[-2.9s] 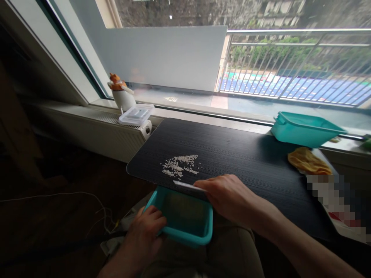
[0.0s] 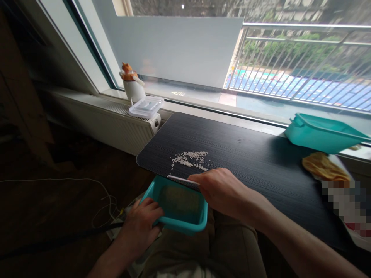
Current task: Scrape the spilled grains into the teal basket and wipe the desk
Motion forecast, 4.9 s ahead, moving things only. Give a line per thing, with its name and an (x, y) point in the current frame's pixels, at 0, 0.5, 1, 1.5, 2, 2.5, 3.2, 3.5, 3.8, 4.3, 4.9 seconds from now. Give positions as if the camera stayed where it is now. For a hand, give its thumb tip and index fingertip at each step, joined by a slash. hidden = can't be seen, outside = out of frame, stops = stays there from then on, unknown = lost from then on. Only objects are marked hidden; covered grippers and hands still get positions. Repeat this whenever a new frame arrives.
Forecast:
teal plastic basket: (176, 205) (174, 205) (172, 202) (174, 204) (173, 204) (193, 219) (191, 215) (190, 214) (190, 212) (188, 212) (187, 211)
white slotted scraper: (184, 181) (179, 162) (173, 175) (177, 181) (171, 181) (221, 165) (215, 174) (211, 192) (213, 189) (208, 174) (210, 177)
left hand: (155, 223)/(161, 224) (153, 223)/(159, 225) (151, 221)/(157, 223) (154, 222)/(160, 223) (151, 223)/(157, 225) (166, 233)/(174, 237) (166, 231)/(173, 234) (168, 228)/(172, 232) (168, 228)/(172, 230) (165, 226)/(171, 228) (164, 225)/(169, 227)
right hand: (201, 189)/(199, 195) (196, 169)/(190, 173) (193, 180)/(188, 184) (195, 187)/(193, 193) (191, 189)/(186, 193) (238, 170)/(228, 174) (235, 183)/(226, 187) (233, 197)/(229, 205) (234, 194)/(227, 200) (226, 178)/(219, 183) (229, 182)/(221, 188)

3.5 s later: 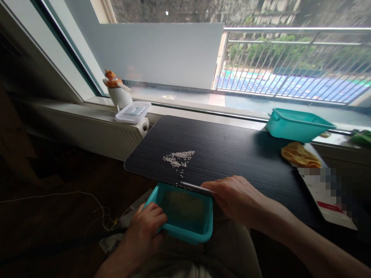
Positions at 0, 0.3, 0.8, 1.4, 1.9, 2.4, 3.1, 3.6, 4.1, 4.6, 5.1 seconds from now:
teal plastic basket: (180, 212) (180, 211) (178, 211) (177, 210) (176, 209) (174, 209) (170, 207) (171, 207) (172, 206) (173, 207) (173, 209)
white slotted scraper: (195, 188) (197, 185) (193, 171) (194, 174) (191, 175) (183, 163) (173, 169) (182, 155) (182, 170) (184, 183) (178, 189)
pile of white grains: (179, 158) (179, 158) (179, 158) (179, 158) (179, 158) (178, 157) (177, 156) (173, 158) (174, 158) (173, 164) (172, 163)
left hand: (159, 229)/(162, 232) (158, 228)/(162, 230) (156, 227)/(162, 228) (155, 227)/(160, 228) (154, 226)/(159, 229) (151, 226)/(158, 227) (149, 224)/(155, 225) (149, 224)/(155, 225) (150, 225)/(157, 225) stops
right hand: (216, 190)/(213, 198) (217, 187)/(211, 194) (210, 174)/(204, 179) (211, 177)/(205, 183) (206, 181)/(202, 188) (198, 168)/(192, 172) (189, 172)/(183, 176) (196, 157)/(190, 160) (198, 175)/(193, 180) (200, 185)/(198, 192) (198, 194)/(194, 199)

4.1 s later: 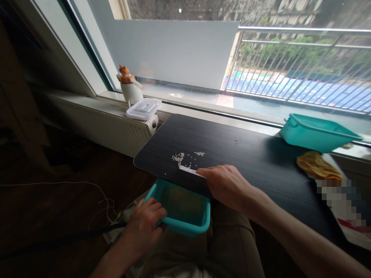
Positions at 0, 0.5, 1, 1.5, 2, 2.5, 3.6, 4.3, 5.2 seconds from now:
teal plastic basket: (179, 207) (181, 208) (180, 210) (178, 208) (175, 205) (169, 203) (180, 207) (177, 207) (176, 207)
white slotted scraper: (193, 171) (195, 185) (189, 192) (190, 179) (182, 180) (175, 182) (194, 183) (195, 161) (181, 181)
pile of white grains: (185, 159) (186, 165) (184, 164) (185, 163) (182, 160) (182, 160) (182, 160) (177, 159) (178, 160)
left hand: (157, 224)/(163, 225) (159, 225)/(163, 228) (160, 225)/(164, 227) (158, 225)/(163, 226) (154, 222)/(160, 223) (149, 220)/(154, 221) (160, 222)/(162, 224) (157, 221)/(162, 223) (155, 222)/(159, 224)
right hand: (210, 179)/(204, 183) (213, 189)/(210, 197) (210, 199)/(205, 203) (208, 187)/(204, 192) (201, 188)/(196, 192) (195, 184)/(189, 187) (212, 192)/(208, 199) (210, 168)/(205, 172) (199, 181)/(196, 188)

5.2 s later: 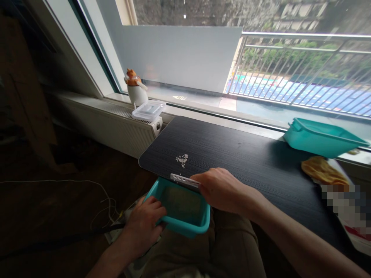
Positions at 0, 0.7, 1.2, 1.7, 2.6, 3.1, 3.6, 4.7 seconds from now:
teal plastic basket: (179, 208) (177, 205) (174, 205) (171, 203) (175, 220) hidden hidden (344, 140)
white slotted scraper: (185, 181) (189, 175) (186, 154) (169, 174) (196, 176) (347, 225) (363, 199) (267, 178)
left hand: (158, 221)/(162, 224) (157, 218)/(160, 221) (153, 219)/(158, 222) (151, 218)/(157, 220) (149, 239)/(153, 242) unknown
right hand: (203, 182)/(200, 189) (204, 182)/(198, 186) (198, 157)/(194, 161) (188, 180)/(182, 183) (216, 182)/(208, 185) outside/(335, 266) outside/(354, 201) (283, 179)/(276, 168)

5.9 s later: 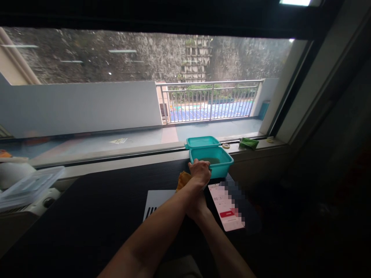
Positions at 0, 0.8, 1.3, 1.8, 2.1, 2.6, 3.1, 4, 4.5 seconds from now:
white slotted scraper: (159, 204) (158, 212) (161, 260) (176, 195) (204, 174) (207, 171) (177, 172) (163, 167) (192, 152)
yellow cloth: (183, 181) (185, 185) (178, 196) (177, 204) (178, 203) stops
white paper tissue: hidden hidden (189, 188) (194, 194) stops
left hand: (211, 169)/(207, 163) (159, 237)/(163, 202) outside/(168, 248) (169, 198)/(174, 198) (200, 175)/(199, 168) (202, 172)/(202, 171) (173, 172)/(176, 172) (161, 159)/(162, 159) (187, 146)/(186, 148)
right hand: (184, 186)/(183, 170) (182, 195)/(185, 185) (179, 205)/(178, 195) (184, 213)/(180, 210) (184, 213)/(179, 205) (192, 200)/(186, 196) (206, 185)/(205, 188) (208, 157)/(208, 158) (215, 162)/(213, 159)

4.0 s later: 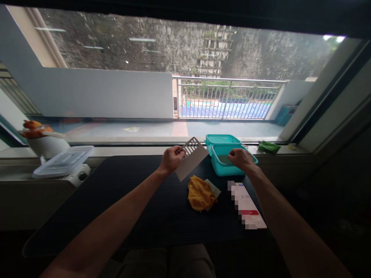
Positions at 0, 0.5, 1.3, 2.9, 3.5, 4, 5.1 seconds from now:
white slotted scraper: (190, 158) (215, 148) (220, 149) stops
yellow cloth: (201, 194) (201, 194) (200, 193) hidden (220, 181) stops
white paper tissue: (213, 188) (213, 188) (209, 183) (207, 200) (219, 214) (217, 211) (177, 204)
left hand: (188, 150)/(187, 150) (209, 142)/(207, 143) (198, 186)/(199, 184) unknown
right hand: (230, 155)/(230, 156) (239, 160)/(235, 157) (203, 198)/(203, 190) (218, 203)/(218, 209) (232, 218)/(232, 224) (235, 212)/(233, 211) (183, 195)/(181, 194)

